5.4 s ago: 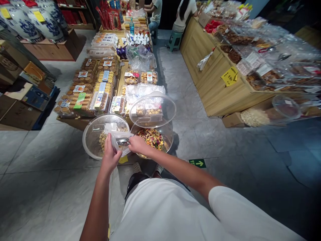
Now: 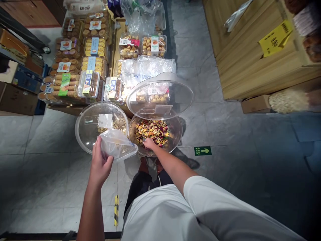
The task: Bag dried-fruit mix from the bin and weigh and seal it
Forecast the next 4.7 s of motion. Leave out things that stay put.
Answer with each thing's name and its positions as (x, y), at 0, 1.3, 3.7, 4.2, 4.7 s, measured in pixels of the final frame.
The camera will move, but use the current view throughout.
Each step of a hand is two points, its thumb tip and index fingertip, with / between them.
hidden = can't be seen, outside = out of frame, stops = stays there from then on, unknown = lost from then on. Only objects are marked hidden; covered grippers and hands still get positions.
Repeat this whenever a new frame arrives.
metal scoop: hidden (142, 152) (149, 141) hidden hidden
left hand: (112, 154)/(99, 136) (120, 156)/(108, 134) (108, 155)/(97, 137) (110, 155)/(98, 137) (107, 156)/(96, 139)

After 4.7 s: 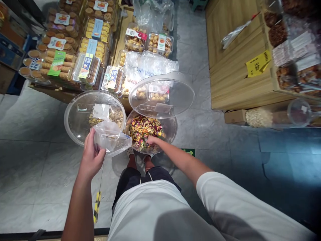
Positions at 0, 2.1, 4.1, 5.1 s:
metal scoop: hidden (146, 139) hidden (140, 137)
left hand: (105, 147)/(95, 128) (107, 147)/(99, 129) (109, 145)/(102, 127) (107, 146)/(99, 129)

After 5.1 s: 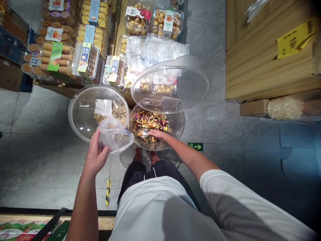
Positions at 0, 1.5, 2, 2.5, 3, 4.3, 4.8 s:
clear plastic bag: (115, 136) (104, 141) (112, 138) (121, 134) (103, 139) (117, 149) (164, 149)
metal scoop: (144, 133) (113, 140) (160, 148) (151, 130) (146, 139) stops
round clear bin lid: (170, 86) (170, 86) (170, 86) (170, 86) (165, 95) (162, 144) (162, 144)
left hand: (109, 146)/(100, 128) (103, 151)/(85, 125) (107, 147)/(90, 123) (115, 142)/(102, 117) (92, 140)/(74, 118) (110, 162)/(97, 146) (129, 140)/(133, 135)
right hand: (148, 133)/(152, 137) (127, 144)/(133, 148) (172, 153)/(175, 156) (154, 140)/(159, 142) (194, 62)/(193, 48) (133, 121)/(135, 131) (211, 135)/(207, 129)

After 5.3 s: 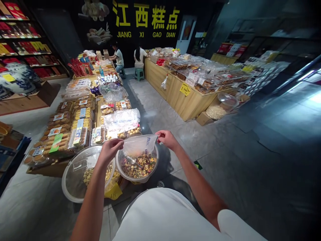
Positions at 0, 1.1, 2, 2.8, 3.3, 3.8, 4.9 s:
clear plastic bag: (139, 147) (273, 159) outside outside outside (294, 72) (242, 58)
left hand: (125, 143)/(125, 142) (260, 144)/(251, 143) outside outside (317, 82)/(312, 84) (289, 70)/(287, 71) (240, 57)/(238, 58)
right hand: (158, 139)/(155, 137) (311, 171)/(306, 171) outside outside outside (301, 71)/(298, 72) (245, 57)/(245, 58)

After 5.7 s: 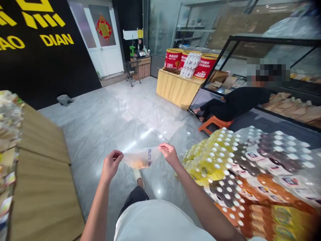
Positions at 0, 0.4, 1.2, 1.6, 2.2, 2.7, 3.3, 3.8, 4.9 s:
clear plastic bag: (140, 158) (142, 108) (145, 73) (148, 64) (151, 57) (153, 51) (152, 47) (149, 41) (142, 45)
left hand: (123, 154)/(123, 155) (132, 104)/(132, 106) (140, 70)/(139, 72) (144, 61)/(143, 63) (147, 56)/(146, 57) (150, 50)/(149, 51) (149, 46)/(149, 47) (146, 39)/(145, 40) unknown
right hand: (159, 147)/(158, 148) (156, 105)/(156, 106) (153, 71)/(153, 72) (154, 62)/(154, 64) (155, 56)/(155, 57) (157, 50)/(157, 51) (155, 45)/(155, 46) (151, 39)/(151, 40) (144, 43)/(144, 43)

